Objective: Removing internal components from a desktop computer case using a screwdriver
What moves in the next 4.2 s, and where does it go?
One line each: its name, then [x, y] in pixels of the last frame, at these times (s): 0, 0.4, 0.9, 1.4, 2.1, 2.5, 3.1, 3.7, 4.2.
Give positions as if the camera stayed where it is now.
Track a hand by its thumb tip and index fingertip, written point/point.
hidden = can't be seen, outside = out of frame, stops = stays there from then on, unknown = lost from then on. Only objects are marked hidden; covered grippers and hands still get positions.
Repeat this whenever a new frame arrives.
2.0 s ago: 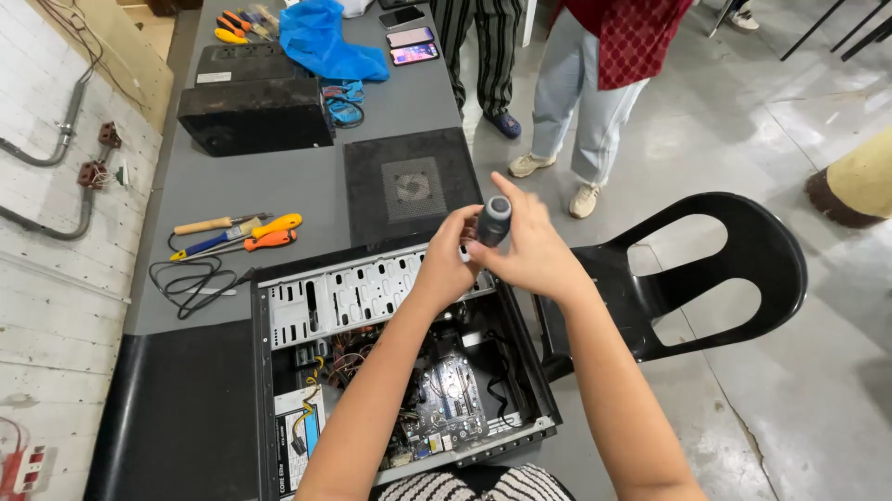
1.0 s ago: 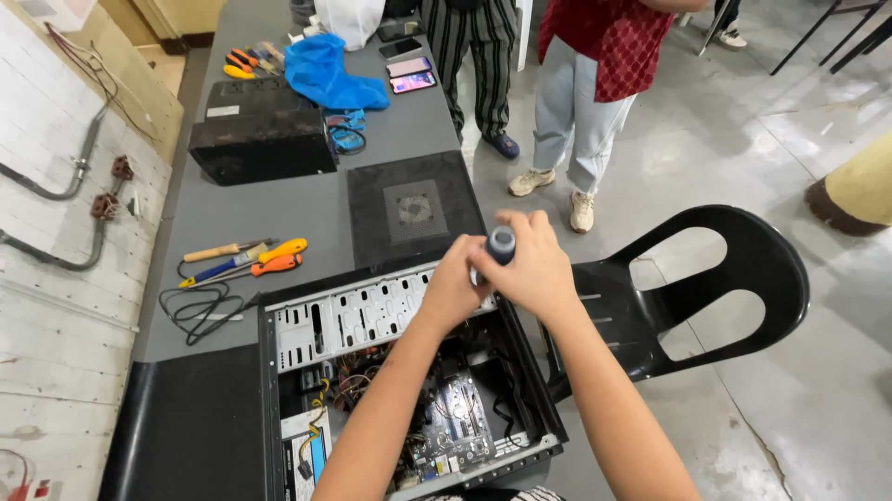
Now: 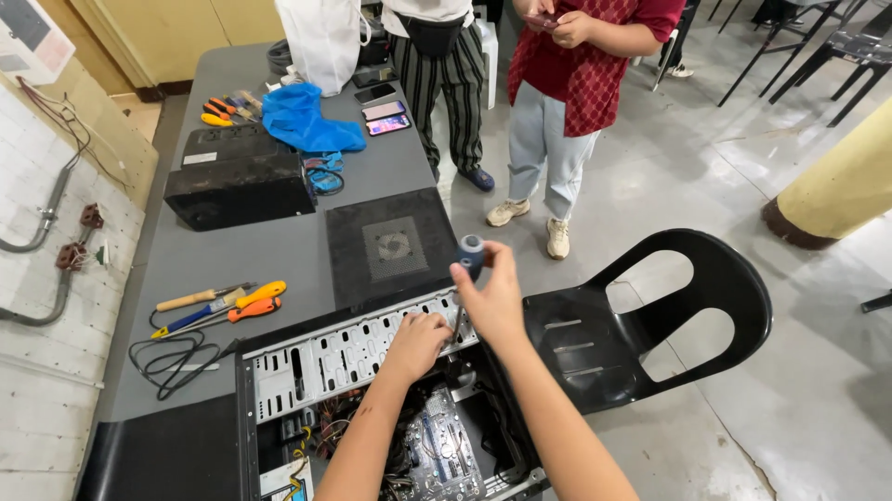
blue and grey handled screwdriver: [467, 271] [472, 280] [481, 281] [470, 276] [479, 275] [475, 279] [500, 277] [567, 329] [555, 410]
left hand: [443, 342]/[449, 340] [455, 346]/[453, 337] [454, 348]/[453, 337] [453, 347]/[452, 338] [450, 349]/[453, 336] [456, 346]/[455, 338] [456, 346]/[450, 341] [187, 379]/[188, 391] [218, 411]/[225, 409]
right hand: [453, 269]/[482, 245] [461, 270]/[487, 244] [467, 265]/[488, 253] [465, 265]/[468, 253] [458, 259]/[490, 253] [451, 268]/[480, 257] [518, 255]/[513, 236] [640, 313]/[603, 299] [594, 385]/[591, 381]

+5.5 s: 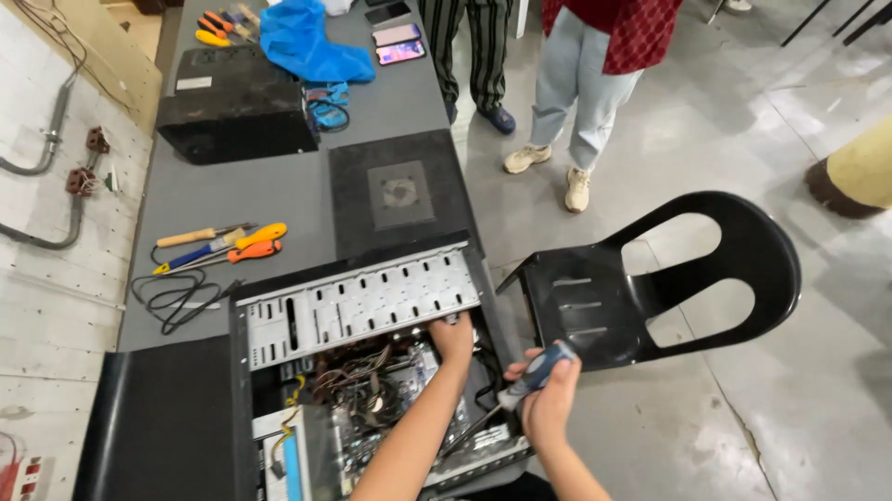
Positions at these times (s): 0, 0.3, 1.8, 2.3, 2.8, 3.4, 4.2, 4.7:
blue and grey handled screwdriver: [519, 390] [527, 386] hidden hidden hidden [531, 372] [524, 377] [519, 380]
hard drive with green circuit board: [452, 319] [457, 330] [142, 419] [144, 367] [156, 359] stops
left hand: [462, 306]/[449, 297] [469, 328]/[462, 319] [99, 445]/[121, 442] [101, 379]/[122, 405] [131, 378]/[140, 397] [269, 402]/[271, 381] [396, 420]/[386, 366] [393, 417]/[389, 370]
right hand: [565, 360]/[555, 349] [564, 358]/[552, 347] [584, 295]/[553, 305] unknown

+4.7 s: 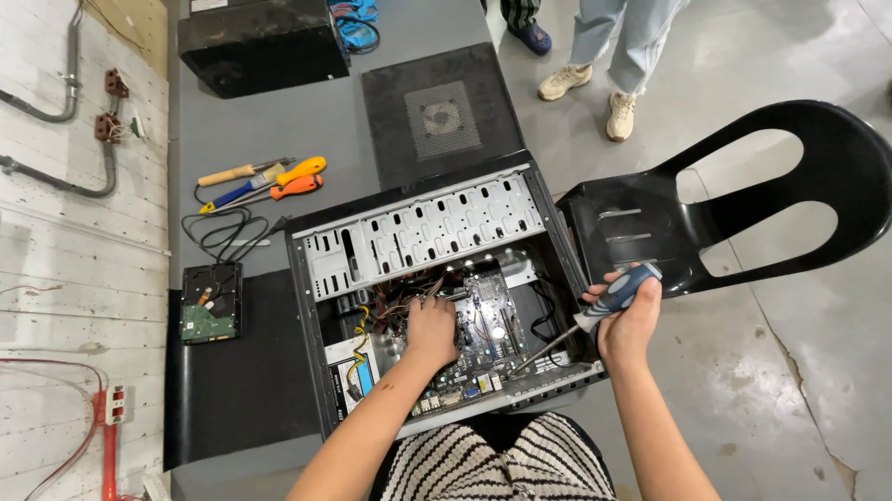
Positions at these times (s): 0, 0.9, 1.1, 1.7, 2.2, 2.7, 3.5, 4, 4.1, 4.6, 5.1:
blue and grey handled screwdriver: [592, 316] [593, 313] [592, 314] [598, 302] [576, 291] [598, 294] [481, 476] [385, 500] [378, 499] outside outside
open black desktop computer case: [438, 295] [438, 295] [438, 295] [438, 295] [438, 295] [442, 291] [447, 252] stops
left hand: [455, 354]/[447, 309] [406, 327]/[405, 321] [408, 328]/[406, 320] [387, 315]/[396, 308] [317, 370]/[319, 353] [304, 378]/[291, 346] [326, 435]/[343, 414] [343, 413]/[349, 402] [343, 409]/[349, 400] [341, 406]/[346, 401] [337, 406]/[340, 404]
right hand: [658, 281]/[637, 267] [658, 282]/[638, 268] [660, 282]/[638, 267] [645, 277]/[648, 267] [626, 270]/[634, 275] [657, 327]/[635, 312] outside/[466, 479] outside outside outside outside

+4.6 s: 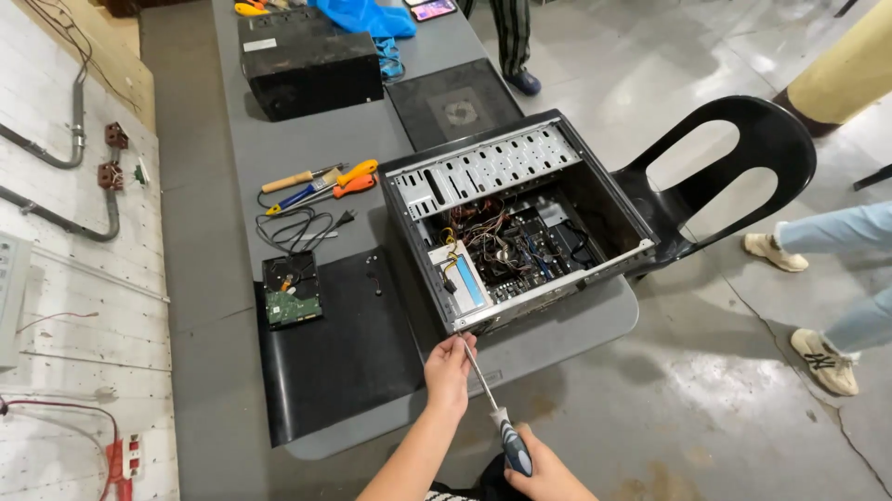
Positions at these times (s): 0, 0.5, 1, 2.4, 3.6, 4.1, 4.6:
blue and grey handled screwdriver: [502, 419] [501, 421] [503, 421] [485, 417] stops
left hand: [458, 341]/[460, 338] [455, 340]/[457, 339] [467, 338]/[471, 340] [444, 297]/[434, 261] [444, 301]/[428, 271] [437, 300]/[432, 274] [466, 346]/[463, 352]
right hand: [508, 468]/[509, 449] [513, 465]/[506, 456] [506, 463]/[521, 442] [500, 459]/[498, 418] [501, 456]/[504, 427] unknown

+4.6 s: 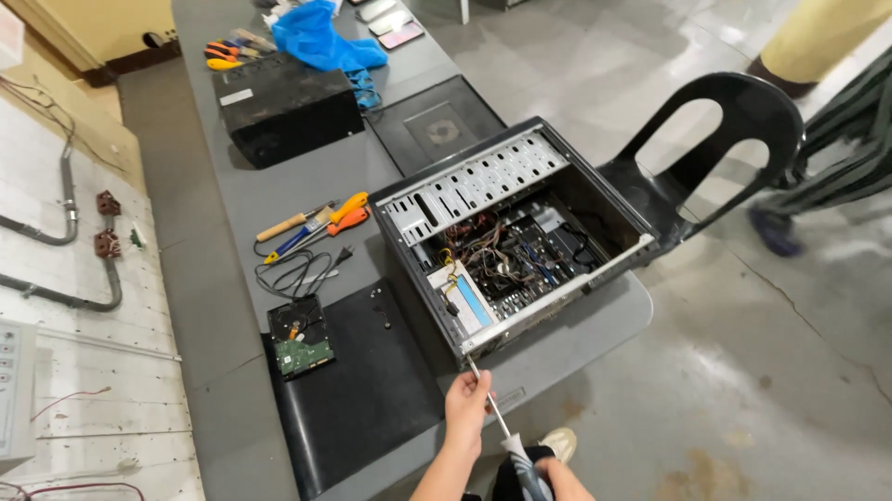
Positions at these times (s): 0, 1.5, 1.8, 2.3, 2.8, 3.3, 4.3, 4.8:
blue and grey handled screwdriver: [514, 447] [531, 440] [532, 442] [530, 441] [532, 442] [538, 438] [557, 457] [590, 423]
left hand: [485, 373]/[483, 379] [473, 361]/[475, 359] [473, 360]/[475, 362] [471, 365]/[470, 363] [472, 358]/[474, 360] [472, 365]/[473, 360] [425, 389]/[438, 397] [358, 322]/[367, 313]
right hand: [518, 496]/[533, 473] [578, 471]/[537, 471] [547, 496]/[559, 459] [549, 499]/[559, 465] outside/[578, 459] [556, 491]/[559, 459] [574, 480]/[584, 450] [584, 470]/[604, 445]

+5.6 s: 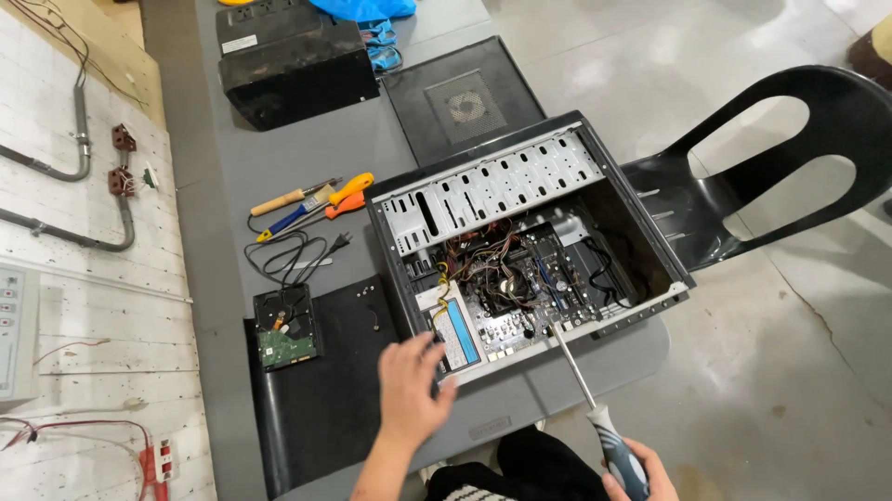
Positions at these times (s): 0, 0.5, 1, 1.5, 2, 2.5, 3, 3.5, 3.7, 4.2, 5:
blue and grey handled screwdriver: [602, 422] [563, 464] [546, 470] [546, 469] [541, 476] [551, 476] [547, 475] [551, 467] [548, 475] stops
left hand: [455, 374]/[442, 344] [501, 384]/[487, 330] [506, 375]/[482, 311] [499, 387]/[483, 321] [498, 386]/[481, 329] [500, 384]/[482, 327] [501, 384]/[483, 327] [500, 385]/[482, 328] [500, 386]/[482, 327] [500, 384]/[482, 324] [476, 342]/[479, 330]
right hand: [603, 475]/[617, 443] outside/[584, 481] outside/[561, 494] outside/[560, 492] outside/[555, 486] outside/[573, 484] outside/[568, 496] outside/[581, 498] outside/[574, 492] outside/[571, 499] outside

